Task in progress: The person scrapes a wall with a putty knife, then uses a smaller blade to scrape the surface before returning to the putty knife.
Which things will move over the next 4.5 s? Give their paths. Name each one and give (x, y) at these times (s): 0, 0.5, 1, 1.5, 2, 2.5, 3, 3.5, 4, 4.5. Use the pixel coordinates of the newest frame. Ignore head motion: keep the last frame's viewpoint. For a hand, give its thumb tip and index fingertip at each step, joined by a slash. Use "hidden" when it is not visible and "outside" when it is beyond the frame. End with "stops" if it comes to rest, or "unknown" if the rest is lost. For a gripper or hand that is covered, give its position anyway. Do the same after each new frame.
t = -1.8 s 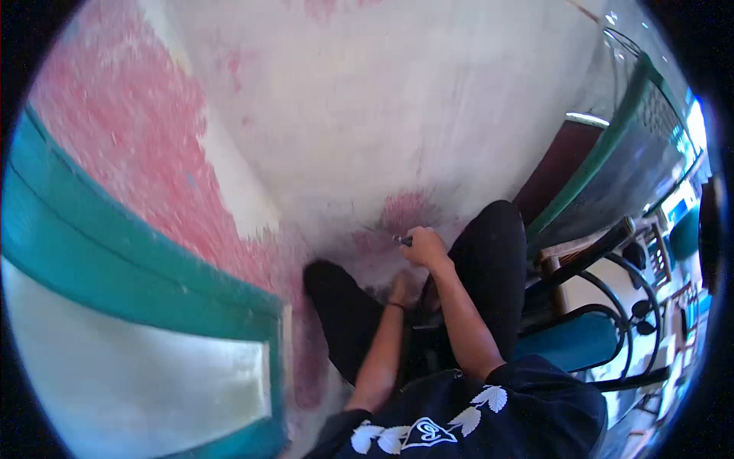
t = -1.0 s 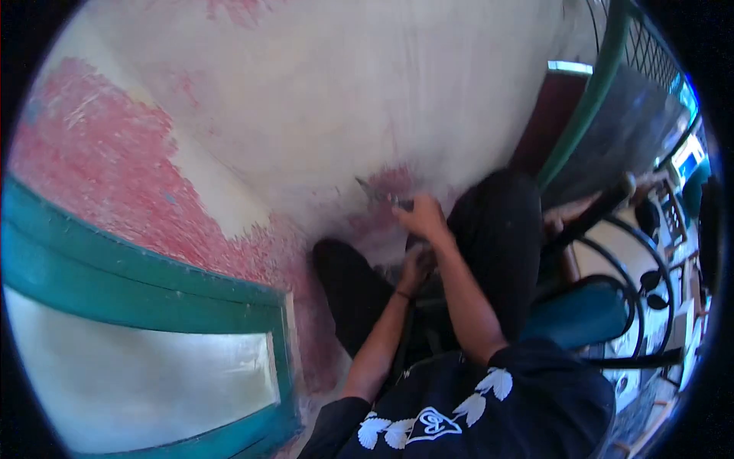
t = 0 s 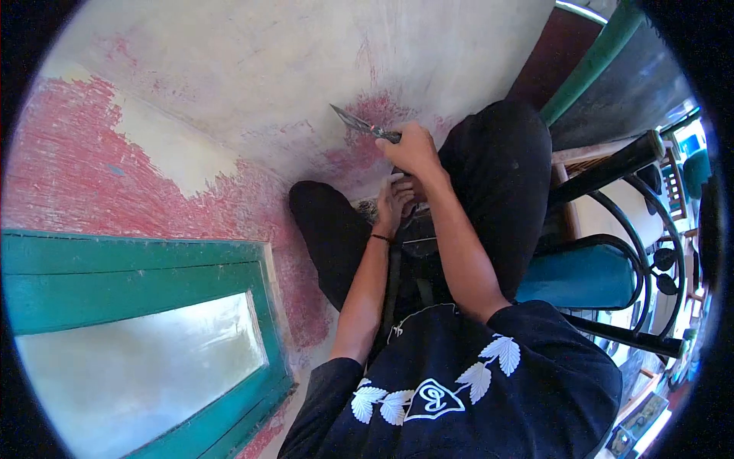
metal putty knife with dark handle: (372, 130) (368, 141) (368, 144) (370, 141) (370, 140) (370, 140) (368, 142) (367, 143) (365, 146) (353, 167)
left hand: (385, 178)/(400, 175) (381, 178)/(394, 174) (385, 179)/(404, 176) (395, 181)/(405, 177) (384, 182)/(397, 176) (393, 181)/(399, 175) (390, 181)/(408, 175) (391, 178)/(401, 174) (388, 175)/(413, 174) (349, 156)/(356, 157)
right hand: (382, 142)/(394, 141) (378, 153)/(393, 149) (377, 154)/(392, 148) (380, 153)/(392, 149) (380, 151)/(392, 147) (379, 152)/(393, 148) (377, 155)/(390, 149) (378, 156)/(389, 146) (375, 156)/(387, 154) (365, 187)/(371, 194)

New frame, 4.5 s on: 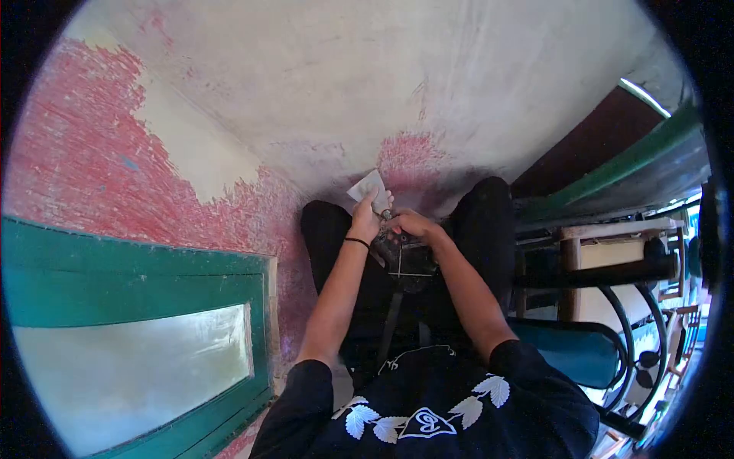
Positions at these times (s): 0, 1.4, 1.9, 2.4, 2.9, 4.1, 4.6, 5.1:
left hand: (374, 187)/(380, 188) (367, 180)/(365, 183) (369, 181)/(362, 184) (365, 179)/(359, 182) (366, 181)/(360, 185) stops
right hand: (383, 222)/(389, 229) (374, 197)/(372, 210) (372, 204)/(367, 214) stops

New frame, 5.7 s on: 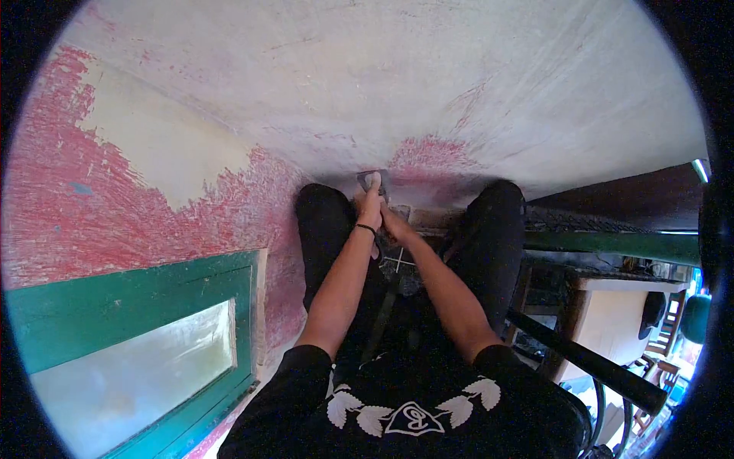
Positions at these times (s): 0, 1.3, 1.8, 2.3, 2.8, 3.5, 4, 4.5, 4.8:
left hand: (376, 174)/(374, 176) (379, 176)/(374, 178) (379, 175)/(378, 177) (389, 174)/(385, 172) (391, 172)/(386, 173) (382, 166)/(378, 167) stops

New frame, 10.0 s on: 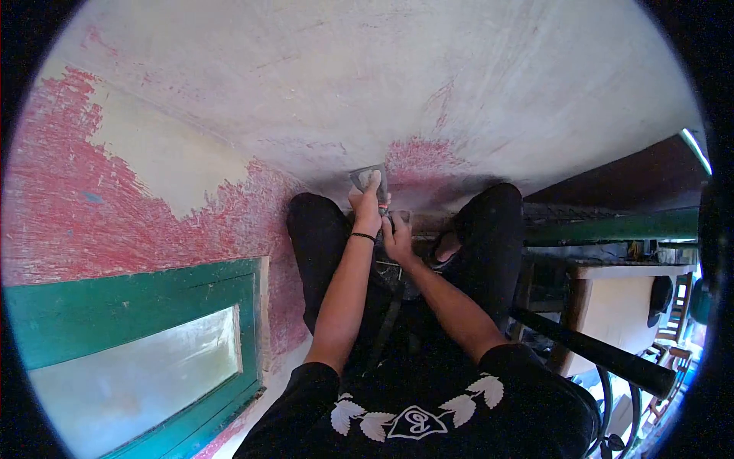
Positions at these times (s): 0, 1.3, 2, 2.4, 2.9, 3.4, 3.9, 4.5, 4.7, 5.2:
right hand: (385, 219)/(386, 218) (382, 212)/(383, 207) (379, 213)/(383, 212) (379, 218)/(384, 216) (378, 212)/(381, 208) stops

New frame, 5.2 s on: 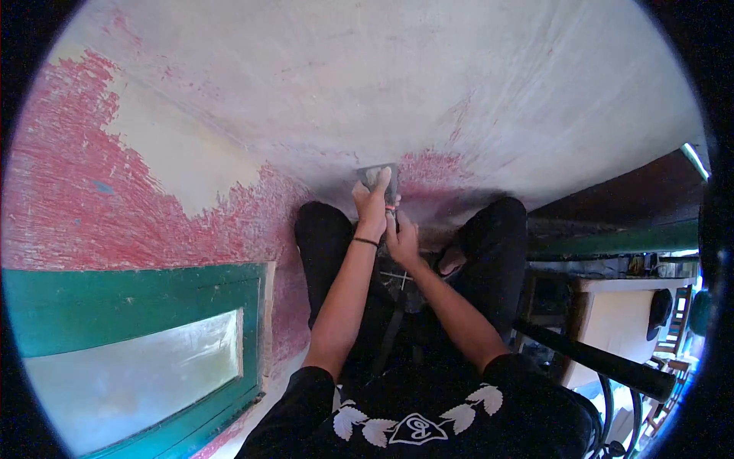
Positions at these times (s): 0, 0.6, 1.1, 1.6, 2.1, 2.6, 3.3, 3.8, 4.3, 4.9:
metal putty knife with dark handle: (383, 192) (384, 195) (385, 197) (386, 190) (386, 194) (384, 193) (389, 193) (415, 241) (417, 224) hidden
left hand: (387, 170)/(382, 175) (389, 172)/(385, 180) (392, 170)/(387, 179) (390, 169)/(386, 176) (392, 169)/(387, 177) (392, 173)/(386, 181) (391, 171)/(388, 178) (404, 222)/(400, 224) (414, 222)/(415, 219) (515, 225)/(520, 218)
right hand: (389, 216)/(389, 214) (389, 220)/(390, 220) (390, 220)/(391, 217) (391, 219)/(392, 218) (393, 217)/(392, 213) (389, 220)/(389, 221) (395, 218)/(395, 214) (405, 243)/(408, 235) (407, 234)/(411, 233) (416, 249)/(419, 246)

